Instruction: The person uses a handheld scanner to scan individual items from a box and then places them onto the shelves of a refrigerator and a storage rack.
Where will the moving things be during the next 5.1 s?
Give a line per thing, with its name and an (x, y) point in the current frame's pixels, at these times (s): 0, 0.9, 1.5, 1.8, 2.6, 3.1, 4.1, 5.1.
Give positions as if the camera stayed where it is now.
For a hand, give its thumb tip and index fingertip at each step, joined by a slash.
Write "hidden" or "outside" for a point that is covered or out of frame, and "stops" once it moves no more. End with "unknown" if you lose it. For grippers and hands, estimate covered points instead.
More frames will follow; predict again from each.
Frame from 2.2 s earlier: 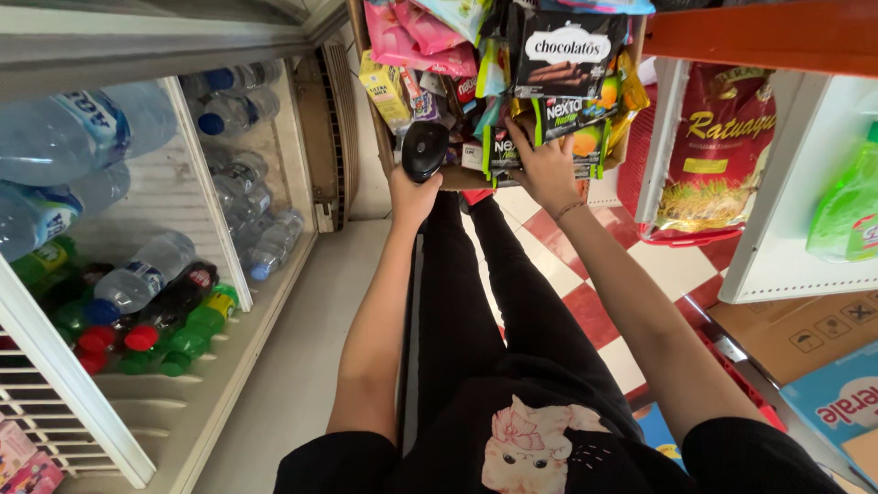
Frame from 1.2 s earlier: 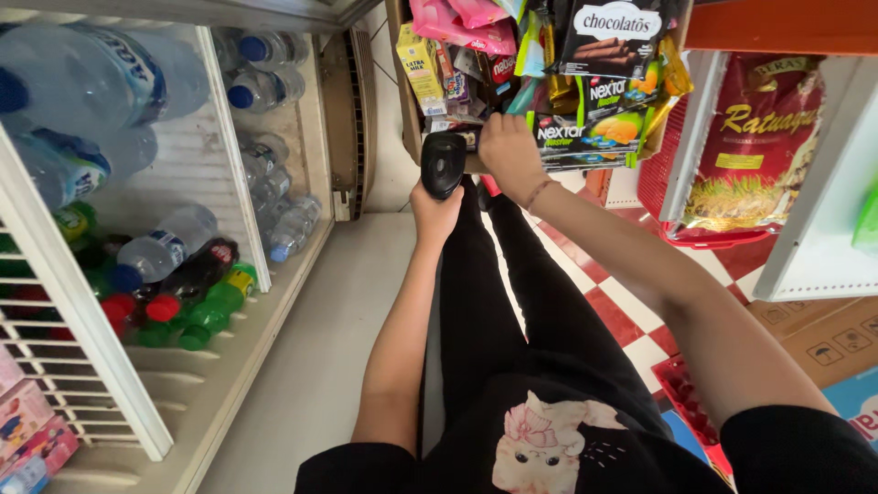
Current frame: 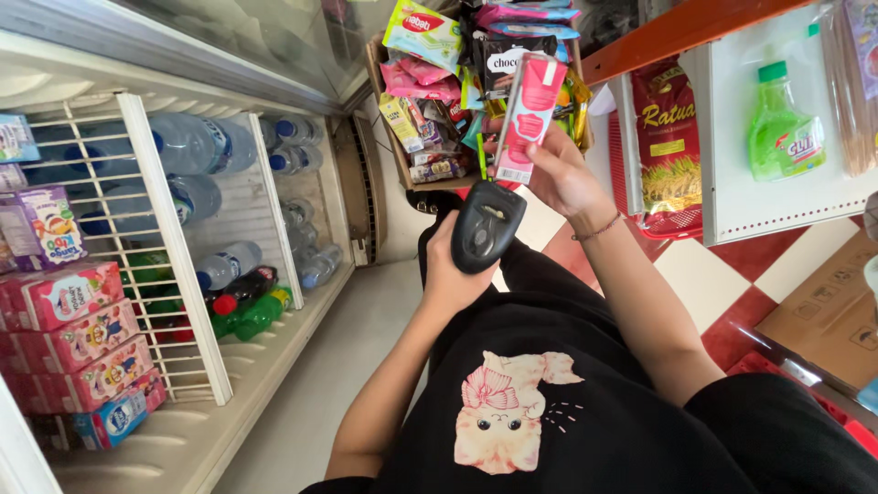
black handheld barcode scanner: (484, 226) (430, 215) outside outside hidden hidden hidden hidden
pink strawberry yogurt drink carton: (530, 118) (497, 107) outside hidden hidden hidden hidden hidden
left hand: (499, 250)/(488, 224) (455, 240)/(427, 192) outside unknown
right hand: (529, 144)/(507, 117) (495, 151)/(497, 96) outside unknown

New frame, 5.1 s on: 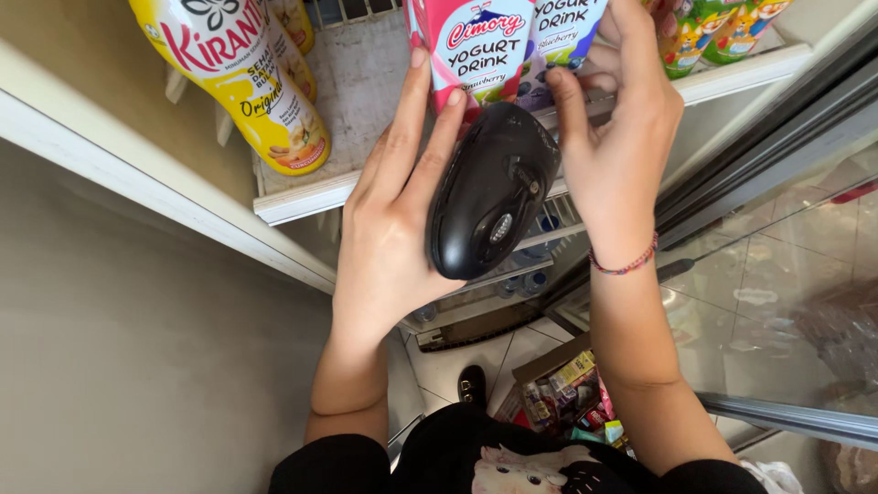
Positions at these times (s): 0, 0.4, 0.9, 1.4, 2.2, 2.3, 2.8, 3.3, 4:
black handheld barcode scanner: (491, 189) (502, 184) (570, 349) (575, 419) (605, 401) (602, 397) (609, 418) (631, 441) (628, 361)
yellow Ultra Milk carton: (575, 369) (575, 369) (575, 369) (575, 369) (592, 369) (591, 370) (611, 398) (679, 427) (664, 331)
left hand: (496, 212)/(451, 97) (507, 216)/(468, 95) (567, 368)/(563, 334) (575, 434)/(575, 422) (599, 411)/(600, 389) (598, 410)/(600, 388) (599, 431)/(600, 390) (621, 456)/(629, 436) (622, 377)/(637, 346)
right hand: (554, 68)/outside (568, 77)/(614, 16) (597, 355)/(609, 339) (603, 460)/(613, 448) (598, 432)/(605, 424) (601, 428)/(607, 421) (618, 415)/(602, 405) (692, 434)/(670, 404) (662, 348)/(659, 331)

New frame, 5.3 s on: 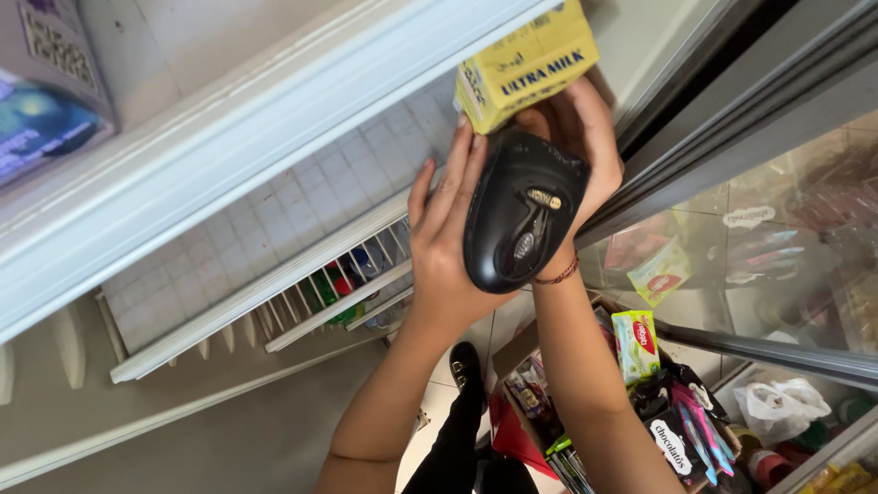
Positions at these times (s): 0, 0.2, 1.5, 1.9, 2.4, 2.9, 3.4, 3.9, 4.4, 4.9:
black handheld barcode scanner: (524, 209) (520, 193) (505, 332) (562, 396) (549, 387) (540, 383) (541, 384) (576, 438) outside (593, 482)
yellow Ultra Milk carton: (525, 66) (510, 64) (403, 155) stops
small purple drink carton: hidden hidden hidden hidden hidden (566, 370) (569, 375) (654, 418) (691, 455) (647, 438)
left hand: (540, 234)/(475, 141) (529, 224)/(477, 131) (540, 340)/(507, 291) (564, 410)/(566, 385) (551, 402)/(549, 389) (544, 397)/(540, 386) (543, 403)/(541, 390) (579, 461)/(574, 443) outside outside/(597, 473)
right hand: (530, 110)/(564, 78) (529, 97)/(558, 52) (517, 190)/(573, 155) (585, 387)/(597, 369) (582, 418)/(588, 404) (563, 365)/(565, 374) (576, 382)/(583, 380) (699, 430)/(679, 397) (714, 467)/(730, 433) (656, 466)/(684, 420)

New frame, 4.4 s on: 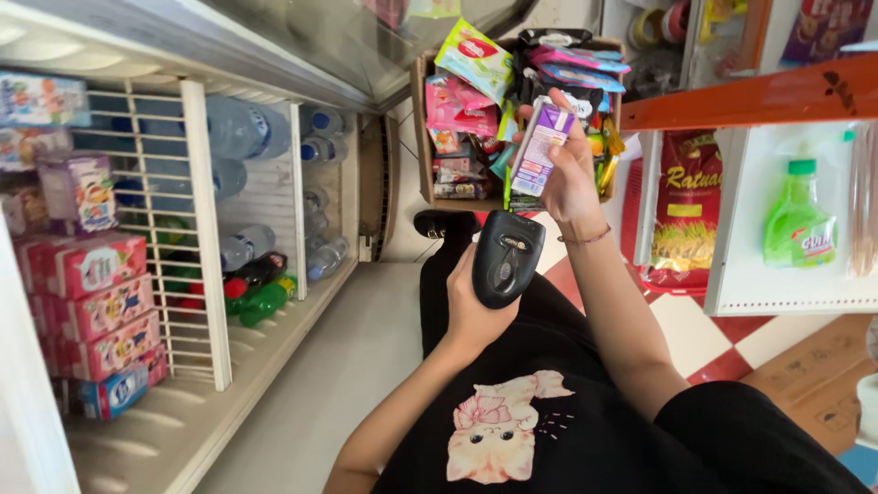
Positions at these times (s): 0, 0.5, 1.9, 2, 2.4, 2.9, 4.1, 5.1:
black handheld barcode scanner: (506, 258) (408, 301) (38, 344) (35, 340) (43, 345) (229, 296) (414, 221) (405, 265)
small purple drink carton: (542, 148) (478, 169) (58, 227) (55, 219) (78, 218) (183, 282) stops
orange Eat Milk spouted pouch: hidden hidden hidden hidden hidden hidden (428, 193) (449, 243)
left hand: (517, 276)/(504, 248) (430, 322)/(402, 291) (73, 338)/outside (68, 335)/outside (74, 339)/outside (247, 291)/(212, 289) (428, 230)/(421, 225) (414, 302)/(430, 255)
right hand: (549, 147)/(553, 90) (467, 218)/(470, 136) outside outside (4, 286)/outside (192, 247)/(152, 209) (435, 198)/(434, 187) (462, 252)/(496, 221)

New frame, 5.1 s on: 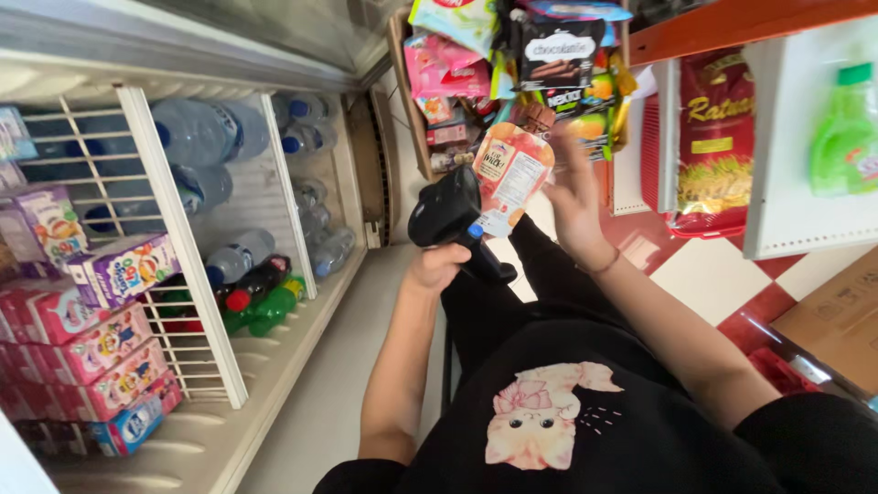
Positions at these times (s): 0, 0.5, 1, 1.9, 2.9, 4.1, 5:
black handheld barcode scanner: (447, 209) (538, 235) (539, 221) (388, 240) outside outside (411, 182)
orange Eat Milk spouted pouch: (512, 167) (611, 147) (619, 136) (435, 119) outside outside outside
left hand: (464, 258)/(479, 192) (542, 262)/(541, 229) (548, 245)/(541, 217) (417, 283)/(352, 208) outside outside (424, 195)/(415, 184)
right hand: (530, 179)/(582, 125) (676, 116)/(620, 105) (694, 102)/(635, 87) (440, 203)/(423, 106) outside outside (481, 191)/(480, 174)

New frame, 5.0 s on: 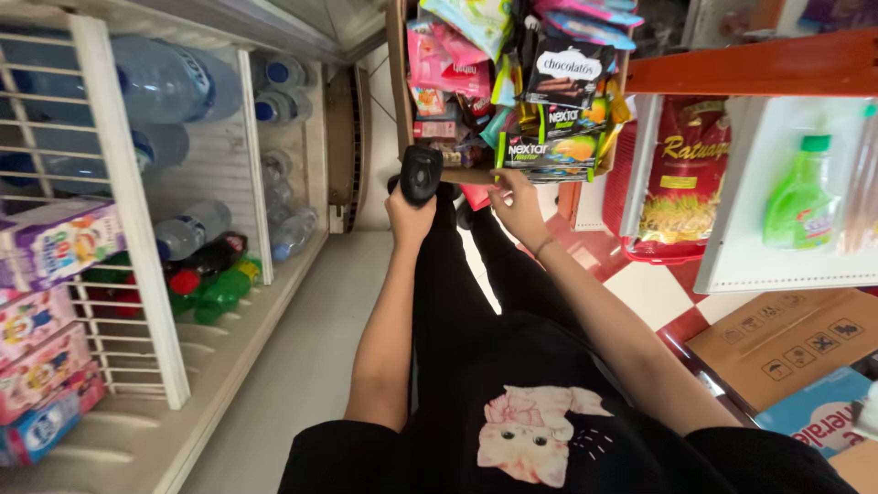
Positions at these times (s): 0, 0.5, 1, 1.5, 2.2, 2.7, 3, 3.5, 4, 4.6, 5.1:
black handheld barcode scanner: (420, 173) (423, 171) (428, 170) (483, 188) (545, 243) (528, 236) (457, 239) outside outside outside outside
purple Eat Milk spouted pouch: (456, 158) (449, 151) (471, 154) (521, 142) (625, 157) (606, 149) (514, 132) (93, 361) outside hidden hidden
left hand: (432, 189)/(423, 176) (438, 186)/(428, 176) (442, 197)/(425, 160) (498, 226)/(498, 181) (548, 267)/(545, 240) (533, 264)/(529, 228) (477, 270)/(446, 223) (180, 483)/outside outside outside outside
right hand: (492, 191)/(494, 172) (464, 165)/(456, 142) (476, 147)/(472, 138) (571, 181)/(522, 151) (624, 176)/(606, 133) (648, 164)/(586, 119) (493, 162)/(484, 108) (149, 379)/(28, 346) outside outside outside

